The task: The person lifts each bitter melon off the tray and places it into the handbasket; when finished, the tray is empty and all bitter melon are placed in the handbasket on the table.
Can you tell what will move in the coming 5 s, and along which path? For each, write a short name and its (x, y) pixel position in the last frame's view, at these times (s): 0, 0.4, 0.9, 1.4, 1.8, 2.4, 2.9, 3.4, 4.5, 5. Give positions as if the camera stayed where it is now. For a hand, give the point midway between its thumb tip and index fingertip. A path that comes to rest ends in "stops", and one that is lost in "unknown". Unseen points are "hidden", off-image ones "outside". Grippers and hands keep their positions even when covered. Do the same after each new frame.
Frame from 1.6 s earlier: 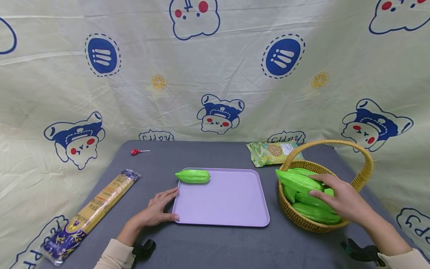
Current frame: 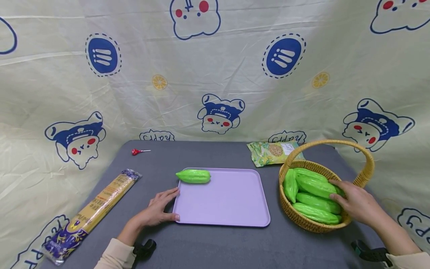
right hand: (333, 187) (331, 188) (333, 188) (333, 187) (334, 187) (324, 184) (298, 186) (266, 188) (217, 182) (210, 178)

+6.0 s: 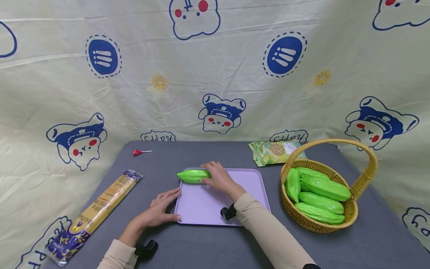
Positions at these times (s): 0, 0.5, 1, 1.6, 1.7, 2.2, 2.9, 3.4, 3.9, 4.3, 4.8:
green bitter melon: (195, 176) (195, 176) (197, 177) (207, 188) (209, 191) (218, 202) (220, 200) (220, 201) (220, 198) (220, 195) (221, 193)
right hand: (209, 173) (208, 175) (210, 175) (220, 187) (223, 189) (231, 201) (234, 197) (229, 200) (230, 197) (230, 195) (232, 193)

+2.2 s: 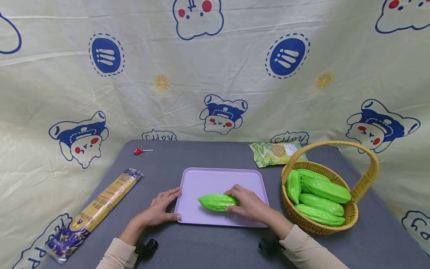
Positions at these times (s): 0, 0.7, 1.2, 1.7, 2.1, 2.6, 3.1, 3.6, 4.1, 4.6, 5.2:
green bitter melon: (218, 203) (220, 200) (220, 201) (220, 198) (221, 195) (222, 193) (232, 188) (252, 186) (280, 188) (308, 193) (323, 201)
right hand: (232, 201) (234, 197) (230, 200) (231, 197) (231, 195) (233, 194) (243, 188) (264, 187) (292, 189) (318, 194) (334, 203)

